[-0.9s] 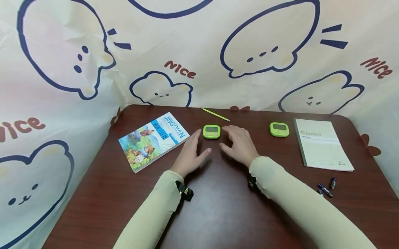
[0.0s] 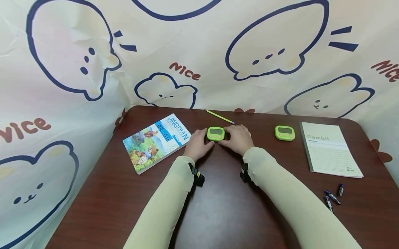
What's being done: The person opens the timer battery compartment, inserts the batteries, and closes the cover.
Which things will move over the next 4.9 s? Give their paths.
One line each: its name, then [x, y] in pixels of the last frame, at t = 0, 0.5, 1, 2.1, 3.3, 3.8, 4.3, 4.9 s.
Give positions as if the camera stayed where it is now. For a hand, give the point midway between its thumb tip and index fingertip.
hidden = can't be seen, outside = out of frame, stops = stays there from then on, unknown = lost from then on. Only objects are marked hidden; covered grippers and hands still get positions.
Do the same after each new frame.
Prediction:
green digital timer: [216, 133] [214, 135] [225, 152] [251, 164] [244, 174] [242, 170] [246, 167] [244, 165]
left hand: [206, 135] [205, 137] [215, 153] [238, 166] [243, 173] [236, 167] [232, 165] [225, 161]
right hand: [217, 136] [216, 137] [228, 155] [248, 165] [238, 171] [240, 174] [249, 169] [253, 170]

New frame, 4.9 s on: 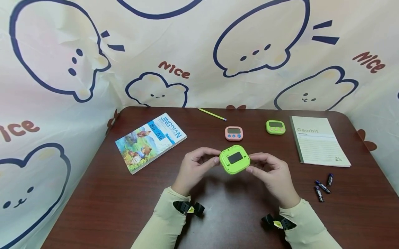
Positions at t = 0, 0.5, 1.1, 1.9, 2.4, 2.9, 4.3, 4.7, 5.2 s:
green digital timer: [234, 159] [235, 159] [234, 167] [227, 186] [214, 216] [243, 166] [235, 160] [234, 160] [238, 163]
left hand: [216, 156] [220, 158] [223, 165] [219, 163] [212, 156] [225, 165] [222, 158] [221, 157] [227, 161]
right hand: [243, 164] [238, 163] [235, 169] [240, 163] [213, 216] [244, 168] [239, 162] [238, 162] [241, 158]

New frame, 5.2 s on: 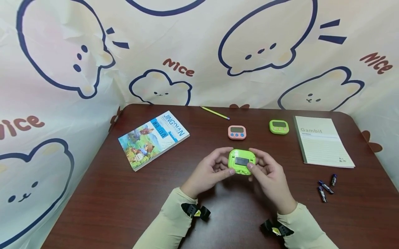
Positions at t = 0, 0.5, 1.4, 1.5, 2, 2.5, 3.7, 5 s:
green digital timer: [242, 162] [235, 166] [236, 174] [236, 174] [239, 174] [230, 171] stops
green battery cover: [243, 153] [236, 159] [238, 164] [237, 163] [242, 161] [253, 156] [257, 175] [257, 175]
dark AAA battery: [334, 181] [334, 181] [334, 181] [334, 181] [334, 181] [334, 181] [334, 181] [318, 166]
left hand: [230, 160] [233, 162] [233, 166] [233, 166] [235, 169] [226, 168] stops
right hand: [245, 158] [237, 162] [232, 167] [231, 166] [238, 165] [253, 161] [282, 171] [319, 167]

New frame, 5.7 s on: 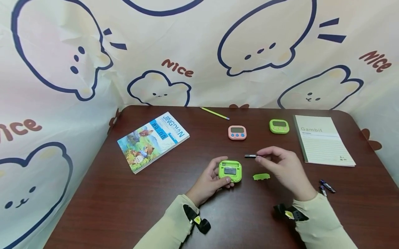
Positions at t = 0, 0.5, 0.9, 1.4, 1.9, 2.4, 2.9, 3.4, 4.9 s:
green digital timer: [230, 171] [230, 171] [230, 171] [231, 174] [232, 174] [231, 172] [228, 168] [229, 167] [236, 178]
green battery cover: [261, 176] [261, 176] [261, 176] [261, 176] [261, 176] [261, 176] [261, 176] hidden [237, 165]
dark AAA battery: [251, 156] [235, 165] [233, 165] [232, 167] [232, 167] [231, 165] [229, 162] [229, 161] [235, 170]
left hand: [225, 167] [225, 167] [225, 168] [227, 171] [228, 171] [226, 170] [219, 164] [222, 165] [231, 176]
right hand: [253, 157] [239, 164] [239, 165] [236, 168] [235, 166] [232, 169] [229, 169] [231, 168] [241, 166]

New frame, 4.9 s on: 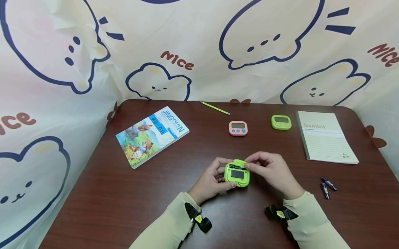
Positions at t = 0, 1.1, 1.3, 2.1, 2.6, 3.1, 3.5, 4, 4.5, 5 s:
green digital timer: [237, 175] [237, 175] [237, 175] [234, 167] [233, 167] [232, 168] [233, 165] [237, 165] [234, 165] [233, 160]
green battery cover: [239, 163] [235, 166] [234, 166] [234, 160] [234, 160] [232, 160] [235, 156] hidden hidden hidden
left hand: [231, 173] [232, 173] [231, 172] [228, 166] [228, 165] [227, 163] [227, 163] [229, 163] [231, 165] [224, 159]
right hand: [242, 163] [235, 165] [234, 164] [230, 169] [230, 169] [228, 169] [230, 165] [229, 164] [229, 165] [233, 162]

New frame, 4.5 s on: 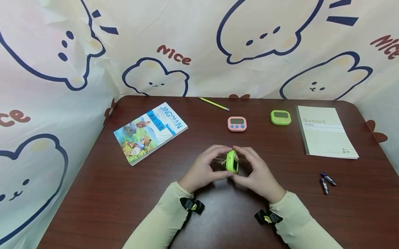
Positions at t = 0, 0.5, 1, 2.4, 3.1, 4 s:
green digital timer: [232, 162] [232, 156] [231, 153] [231, 154] [217, 142] [205, 122]
left hand: [229, 162] [222, 156] [217, 154] [216, 156] [207, 144] [196, 125]
right hand: [228, 161] [232, 159] [237, 154] [238, 155] [221, 143] [207, 124]

